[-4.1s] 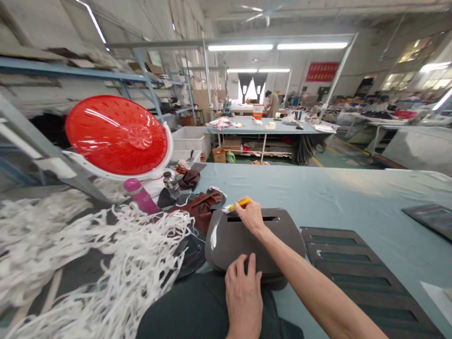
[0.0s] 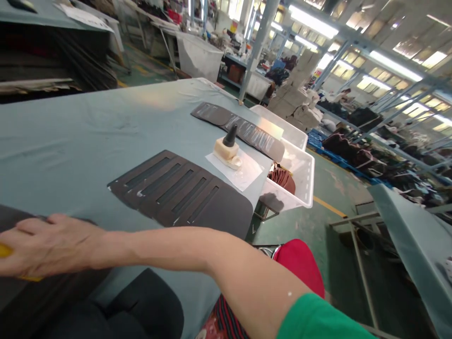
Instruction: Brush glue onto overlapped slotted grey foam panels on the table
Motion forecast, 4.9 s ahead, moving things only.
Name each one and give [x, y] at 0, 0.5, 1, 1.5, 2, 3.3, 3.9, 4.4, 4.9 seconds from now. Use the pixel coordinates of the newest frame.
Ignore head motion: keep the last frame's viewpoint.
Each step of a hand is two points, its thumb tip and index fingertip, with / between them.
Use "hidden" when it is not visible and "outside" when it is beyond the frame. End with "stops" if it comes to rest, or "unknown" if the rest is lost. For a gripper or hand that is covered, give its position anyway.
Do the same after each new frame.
yellow-handled glue brush: hidden [113, 195] [240, 183] [244, 184] [240, 186] [238, 186] [237, 186] [236, 179] [206, 204]
slotted grey foam panel: hidden hidden [209, 240] [230, 222] [231, 220] [229, 222] [230, 222] [233, 223] [231, 226]

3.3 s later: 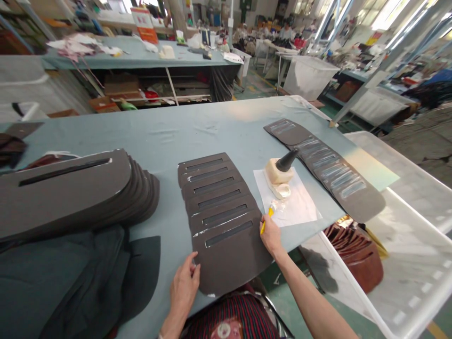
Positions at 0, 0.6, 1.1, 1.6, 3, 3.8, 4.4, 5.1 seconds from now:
yellow-handled glue brush: [266, 219] [266, 219] [267, 212] [214, 218] [271, 228] [260, 238] [261, 234] [244, 228]
slotted grey foam panel: [232, 252] [233, 255] [238, 259] [236, 266] [231, 256] [230, 249] [225, 256] [220, 255]
left hand: [197, 265]/[196, 254] [196, 266]/[196, 254] [199, 263]/[196, 253] [329, 258]/[313, 223] [186, 271]/[187, 264] [227, 271]/[219, 249] [210, 271]/[203, 251] [203, 268]/[200, 255]
right hand: [263, 223]/[261, 222] [262, 223]/[262, 222] [262, 220]/[260, 215] [229, 215]/[234, 212] [263, 228]/[264, 230] [252, 239]/[252, 239] [252, 236]/[252, 229] [242, 227]/[241, 227]

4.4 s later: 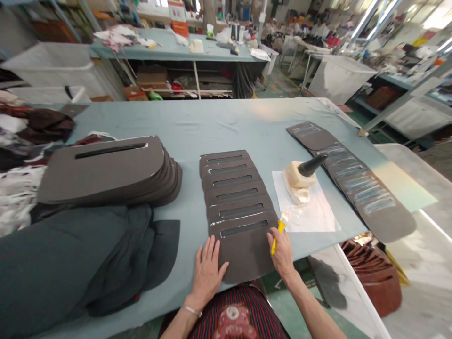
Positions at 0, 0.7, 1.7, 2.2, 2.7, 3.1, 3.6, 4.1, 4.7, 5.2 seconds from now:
yellow-handled glue brush: [278, 235] [262, 227] [262, 215] [268, 204] [268, 203] [252, 207] [278, 208] [224, 225] [248, 231] [235, 213]
left hand: [225, 261]/[221, 242] [219, 257]/[217, 244] [214, 240]/[215, 230] [216, 231]/[216, 222] [217, 230]/[216, 221] [215, 229]/[213, 220] [220, 241]/[222, 231] [214, 248]/[219, 237] [216, 256]/[219, 245] [216, 235]/[217, 227]
right hand: [269, 235]/[269, 229] [261, 225]/[259, 225] [258, 212]/[259, 215] [263, 201]/[262, 205] [268, 201]/[267, 204] [250, 205]/[250, 208] [273, 206]/[272, 209] [229, 224]/[225, 223] [251, 233]/[247, 232] [232, 218]/[228, 216]

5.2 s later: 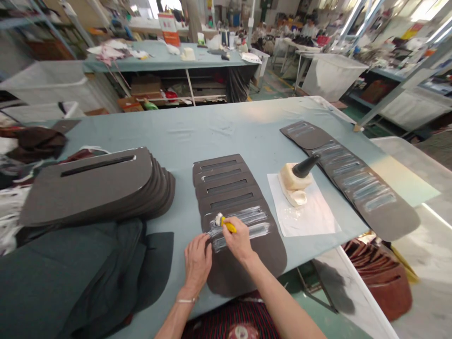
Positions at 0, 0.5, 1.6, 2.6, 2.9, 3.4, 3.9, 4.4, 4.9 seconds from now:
yellow-handled glue brush: [226, 223] [266, 212] [208, 204] [306, 196] [305, 204] [210, 201] [220, 196] [240, 194] [256, 196]
left hand: [208, 247]/[209, 239] [212, 240]/[212, 233] [197, 215]/[203, 211] [194, 216]/[193, 225] [192, 211]/[193, 210] [200, 214]/[202, 210] [200, 214]/[201, 210] [199, 214]/[200, 210] [203, 224]/[207, 219]
right hand: [223, 229]/[219, 226] [269, 210]/[265, 211] [213, 203]/[212, 203] [306, 194]/[305, 195] [302, 200]/[304, 202] [211, 201]/[209, 201] [219, 197]/[218, 197] [239, 194]/[239, 195] [254, 194]/[254, 196]

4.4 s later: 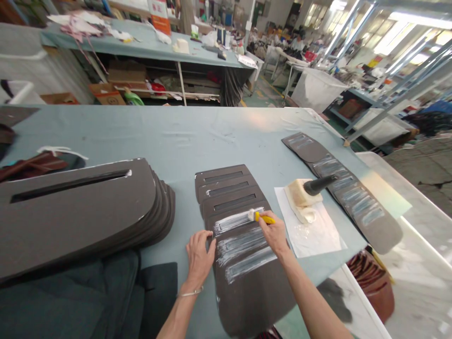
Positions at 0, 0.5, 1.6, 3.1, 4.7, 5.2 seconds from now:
yellow-handled glue brush: [262, 218] [278, 219] [264, 212] [258, 195] [244, 182] [299, 200]
left hand: [214, 241]/[214, 235] [219, 252]/[222, 246] [208, 236]/[216, 230] [209, 221]/[213, 215] [202, 207]/[207, 200] [200, 203]/[198, 206]
right hand: [262, 218]/[260, 218] [277, 218]/[275, 218] [260, 210]/[260, 211] [257, 196]/[253, 196] [243, 181]/[240, 181] [301, 198]/[298, 200]

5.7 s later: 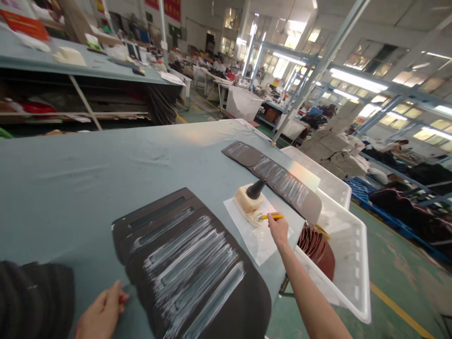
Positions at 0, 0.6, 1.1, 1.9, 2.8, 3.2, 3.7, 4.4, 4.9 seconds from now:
yellow-handled glue brush: [270, 218] [246, 220] [139, 235] [154, 205] [181, 192] [127, 218] [119, 209] [171, 186] [121, 204]
left hand: [122, 285]/[125, 296] [106, 281]/[111, 291] [124, 262]/[126, 256] [115, 243]/[118, 236] [115, 243]/[119, 236] [115, 244]/[118, 237] [112, 235]/[116, 226] stops
right hand: [269, 213]/[269, 217] [249, 220]/[251, 220] [148, 229]/[146, 229] [155, 203]/[154, 203] [182, 188]/[182, 190] [134, 212]/[133, 214] [124, 204]/[125, 205] [169, 187]/[168, 188] [125, 201]/[125, 202]

